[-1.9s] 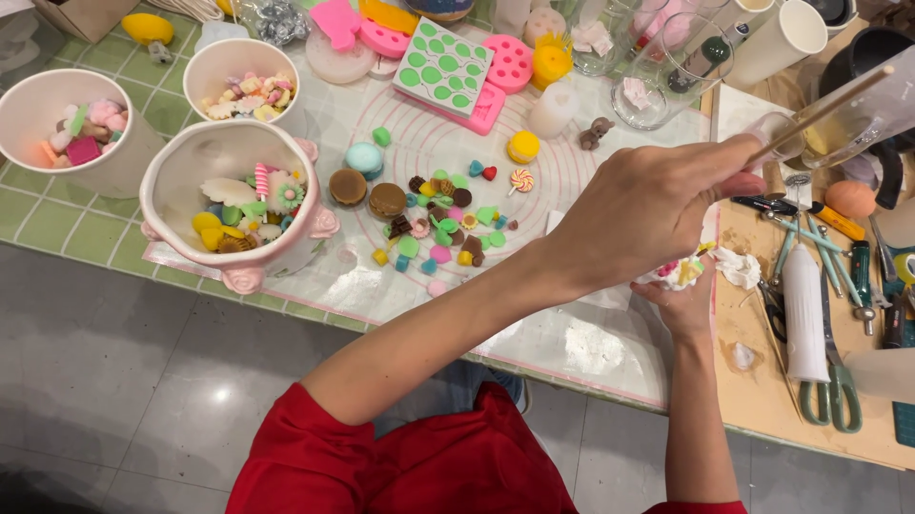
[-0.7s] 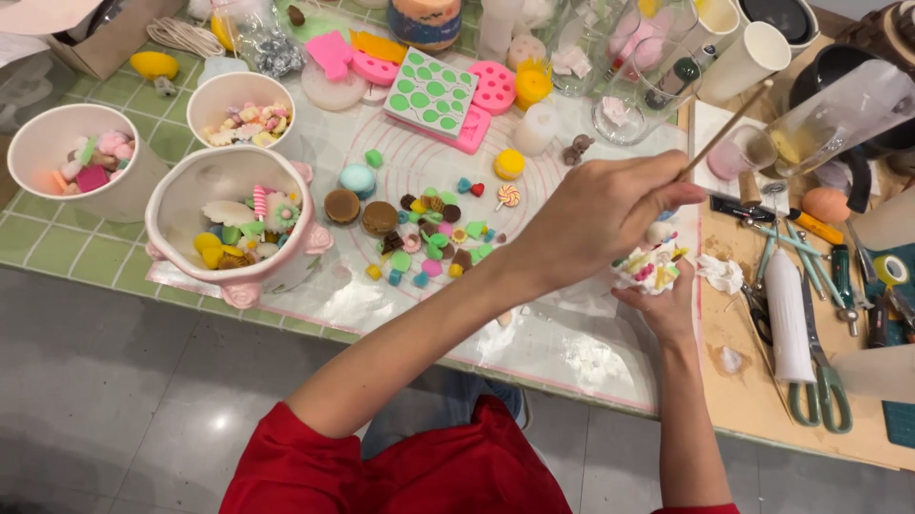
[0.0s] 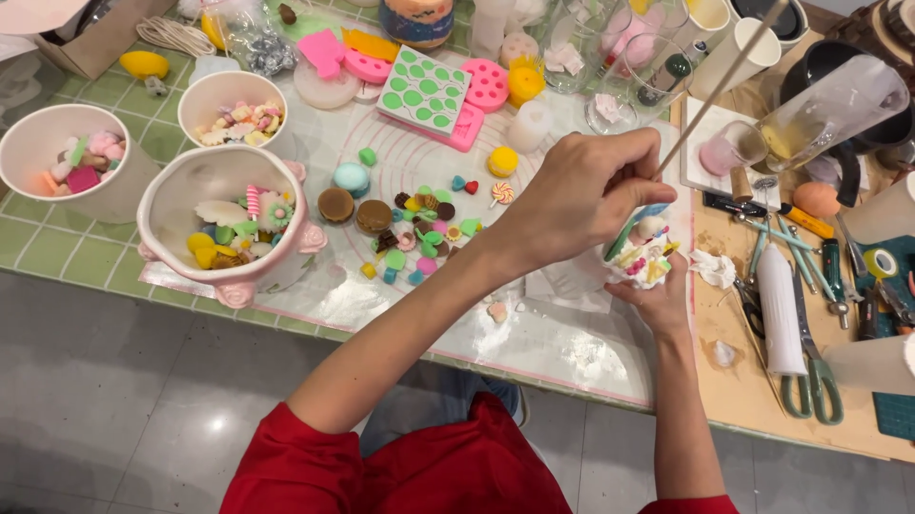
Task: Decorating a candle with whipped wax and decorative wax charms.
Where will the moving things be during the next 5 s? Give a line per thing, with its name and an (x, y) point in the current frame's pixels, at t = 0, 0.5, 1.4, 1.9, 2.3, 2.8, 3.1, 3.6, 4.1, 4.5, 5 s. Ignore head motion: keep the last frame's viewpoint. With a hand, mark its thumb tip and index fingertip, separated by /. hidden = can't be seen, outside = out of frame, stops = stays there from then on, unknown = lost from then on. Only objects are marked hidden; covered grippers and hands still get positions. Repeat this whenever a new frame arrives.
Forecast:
thin wooden skewer: (719, 90) (388, 73) (354, 129) stops
swirl lollipop wax charm: (502, 193) (502, 193) (550, 179) (603, 203) (609, 213) (620, 215) (624, 214) (626, 215) (627, 217) (628, 221) (651, 217)
left hand: (664, 186)/(636, 180) (385, 125)/(385, 112) (548, 196)/(549, 175) (611, 218)/(607, 212) (619, 228)/(607, 226) (617, 231)/(614, 223) (622, 235)/(619, 222) (622, 234)/(617, 225) (621, 236)/(617, 227) (627, 236)/(621, 214) (619, 231)/(611, 200)
right hand: (608, 287)/(625, 246) (608, 292)/(625, 228) (610, 290)/(622, 225) (613, 291)/(631, 236) (614, 291)/(631, 236) (609, 293)/(635, 241) (608, 292)/(632, 244) (607, 293)/(627, 242) (607, 294)/(627, 243) (607, 292)/(630, 245) (596, 283)/(639, 242)

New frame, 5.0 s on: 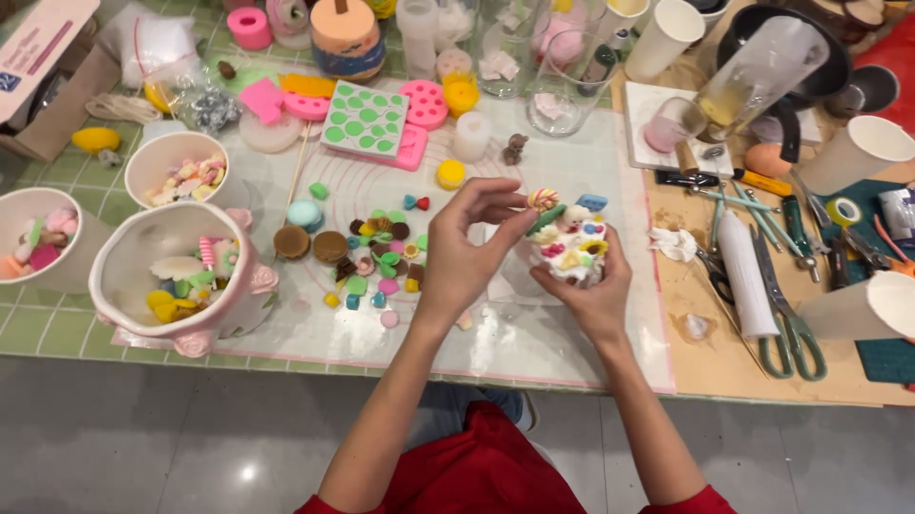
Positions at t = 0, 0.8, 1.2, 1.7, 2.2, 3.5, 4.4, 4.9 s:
swirl lollipop wax charm: (542, 198) (559, 191) (556, 189) (554, 187) (555, 187) (475, 153) (443, 200) (450, 202)
left hand: (529, 217)/(519, 190) (548, 198)/(548, 181) (558, 203)/(554, 190) (557, 198)/(556, 188) (556, 198)/(553, 188) (457, 158)/(476, 164) (424, 206)/(443, 207) (430, 207)/(449, 209)

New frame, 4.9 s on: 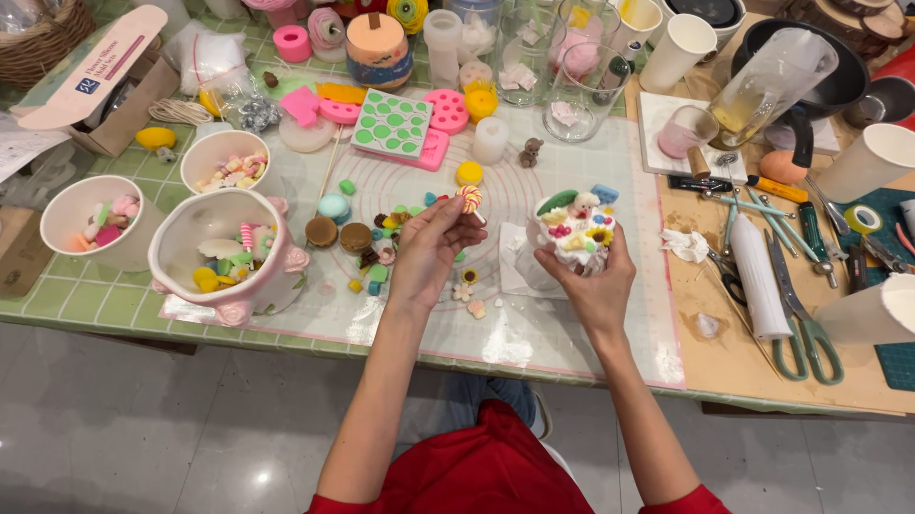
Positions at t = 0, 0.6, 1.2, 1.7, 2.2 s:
swirl lollipop wax charm: (469, 198) (461, 200) (461, 202) (484, 246) (397, 282)
left hand: (451, 202)/(469, 205) (443, 204)/(461, 204) (442, 204)/(459, 206) (467, 248)/(478, 246) (400, 296)/(395, 281)
right hand: (540, 252)/(580, 217) (542, 255)/(579, 215) (547, 263)/(610, 202) (533, 301)/(525, 276) (447, 318)/(425, 269)

